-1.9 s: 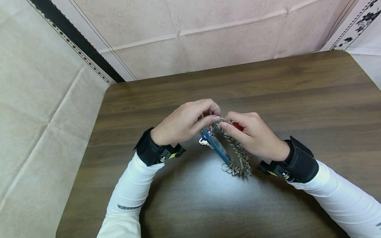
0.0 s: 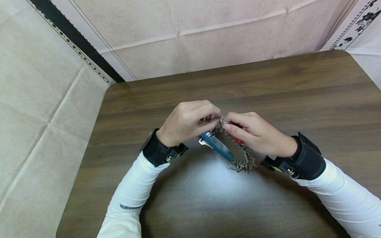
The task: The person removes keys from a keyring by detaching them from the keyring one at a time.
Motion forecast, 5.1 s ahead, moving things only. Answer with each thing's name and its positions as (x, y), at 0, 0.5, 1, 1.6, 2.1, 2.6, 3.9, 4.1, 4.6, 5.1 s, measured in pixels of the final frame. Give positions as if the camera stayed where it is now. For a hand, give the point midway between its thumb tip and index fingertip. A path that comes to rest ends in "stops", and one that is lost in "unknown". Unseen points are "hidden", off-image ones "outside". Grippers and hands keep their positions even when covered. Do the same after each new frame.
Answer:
key with red tag: (235, 137) (236, 137) (236, 139) (237, 138) (237, 137) (236, 134) (227, 118) (226, 116) (226, 112) (224, 112)
right hand: (224, 129) (225, 129) (225, 129) (226, 128) (227, 127) (228, 126) (226, 126) (224, 125) (227, 119) (228, 117)

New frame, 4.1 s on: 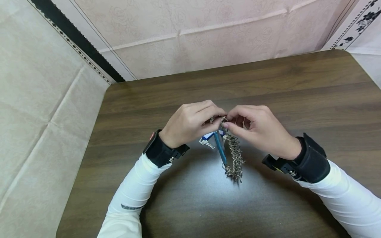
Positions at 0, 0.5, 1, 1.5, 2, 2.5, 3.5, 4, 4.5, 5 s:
large key holder with blue handle and many metal rings: (227, 146) (228, 143) (229, 138) stops
right hand: (225, 124) (228, 119) stops

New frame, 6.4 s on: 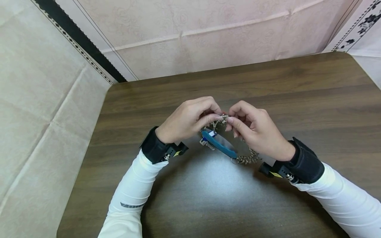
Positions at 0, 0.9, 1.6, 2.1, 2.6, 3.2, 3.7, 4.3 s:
left hand: (219, 118) (219, 120) (220, 120) (221, 119) (220, 118) (218, 123) (219, 119) (209, 107)

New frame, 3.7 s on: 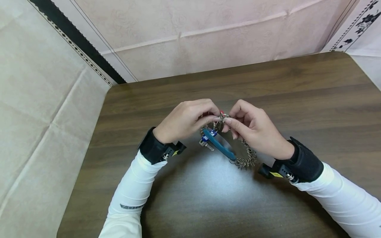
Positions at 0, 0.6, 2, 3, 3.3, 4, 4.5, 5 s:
key with red tag: (221, 113) (215, 112) (199, 115) (197, 119) (196, 120) (202, 123) stops
left hand: (217, 119) (207, 107) (198, 108) (192, 115) (192, 117) (197, 108) (214, 121) (214, 124)

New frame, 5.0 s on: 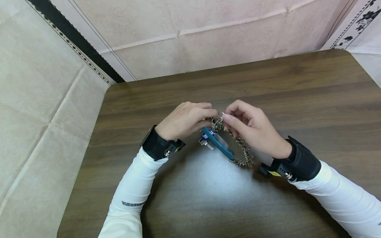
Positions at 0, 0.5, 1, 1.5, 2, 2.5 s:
large key holder with blue handle and many metal rings: (226, 139) (224, 121) (226, 114) (228, 105) (237, 97) (246, 99)
left hand: (214, 123) (210, 111) (212, 105) (216, 103) (216, 107) (215, 109)
right hand: (225, 118) (223, 117) (228, 119) (234, 109) (252, 105) (260, 103)

